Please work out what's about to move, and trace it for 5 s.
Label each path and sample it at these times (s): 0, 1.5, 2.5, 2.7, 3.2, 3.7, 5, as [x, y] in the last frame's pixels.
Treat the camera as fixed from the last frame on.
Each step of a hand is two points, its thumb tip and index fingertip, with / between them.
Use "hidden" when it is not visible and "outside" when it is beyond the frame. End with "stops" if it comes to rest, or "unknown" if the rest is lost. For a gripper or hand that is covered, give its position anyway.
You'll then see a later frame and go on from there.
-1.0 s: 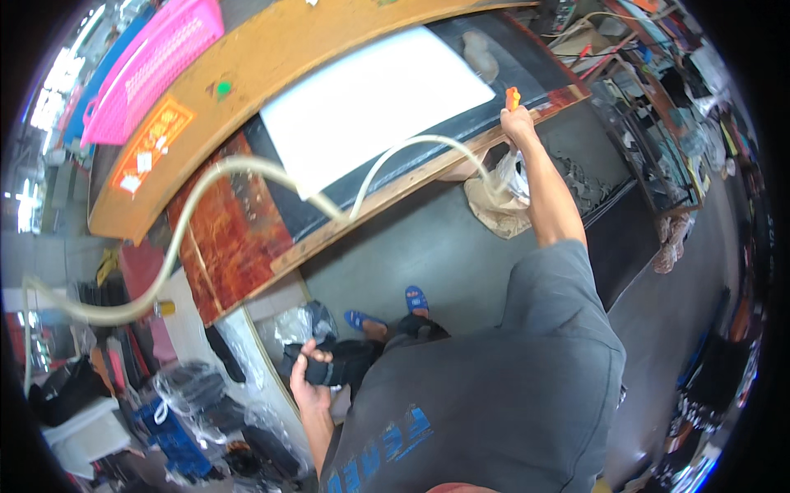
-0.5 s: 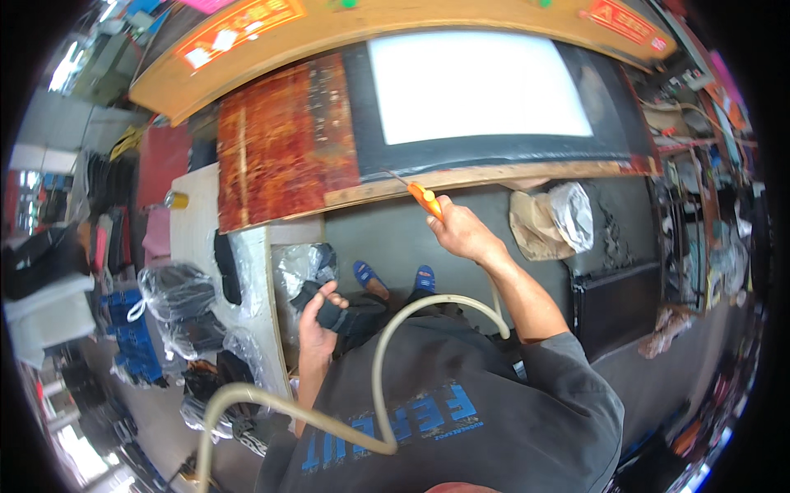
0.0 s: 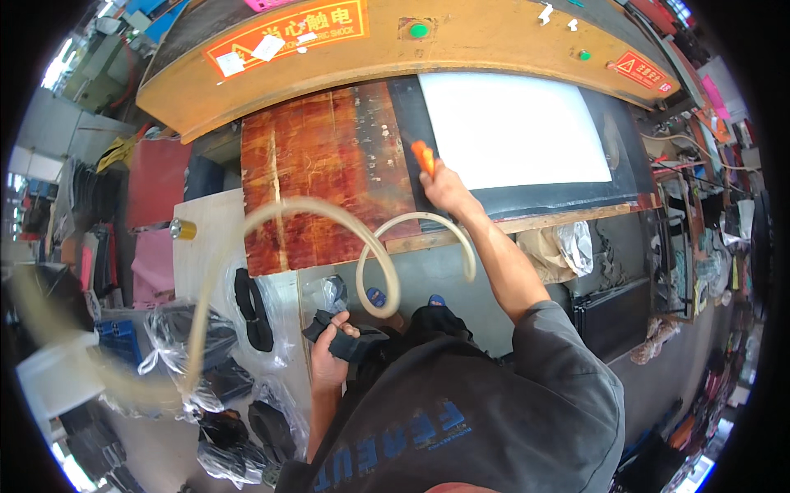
orange air blow gun with coiled hose: [423, 157] [571, 120] [437, 90] [328, 99] [477, 170] [591, 185] hidden
stack of black sole cutouts: [342, 341] [398, 276] [354, 334] [342, 355] [342, 346] [389, 310] [301, 383]
left hand: [330, 326]/[346, 315] [379, 260]/[396, 255] [333, 323]/[351, 311] [319, 346]/[337, 332] [327, 332]/[348, 323] [370, 295]/[390, 289] [295, 379]/[293, 361]
right hand: [427, 170]/[435, 166] [565, 116]/[555, 128] [431, 100]/[432, 111] [328, 111]/[337, 121] [459, 174]/[461, 179] [575, 188]/[577, 195] unknown

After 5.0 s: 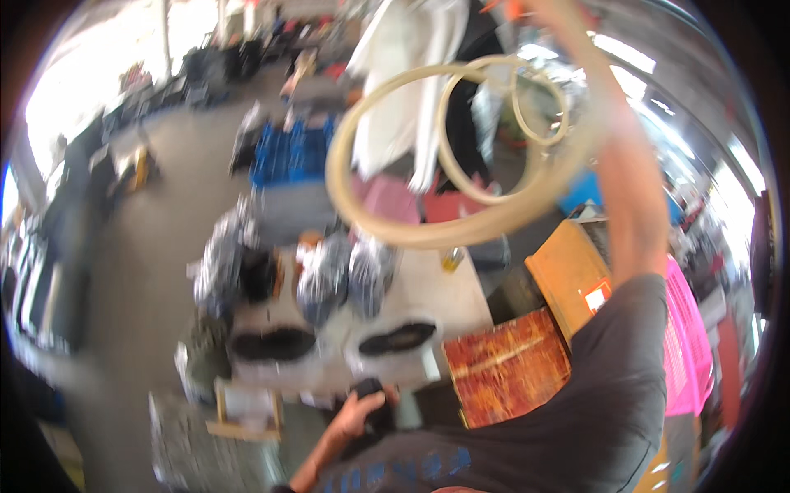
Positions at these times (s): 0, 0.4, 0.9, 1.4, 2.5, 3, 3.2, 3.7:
stack of black sole cutouts: [373, 401] [404, 379] [448, 363] [476, 344] [396, 341] [396, 341] [399, 337] [399, 334]
left hand: [382, 397]/[392, 393] [449, 393]/[435, 371] [486, 385]/[474, 365] [411, 338]/[440, 343] [369, 337]/[364, 336] [368, 338]/[360, 336] [374, 344]/[360, 328] [372, 353]/[369, 315]
right hand: outside/[512, 2] [474, 356]/[463, 307] [473, 356]/[476, 332] [496, 322]/[508, 305] [432, 327]/[429, 329] [430, 330]/[430, 325] [429, 333]/[424, 308] [436, 328]/[425, 295]

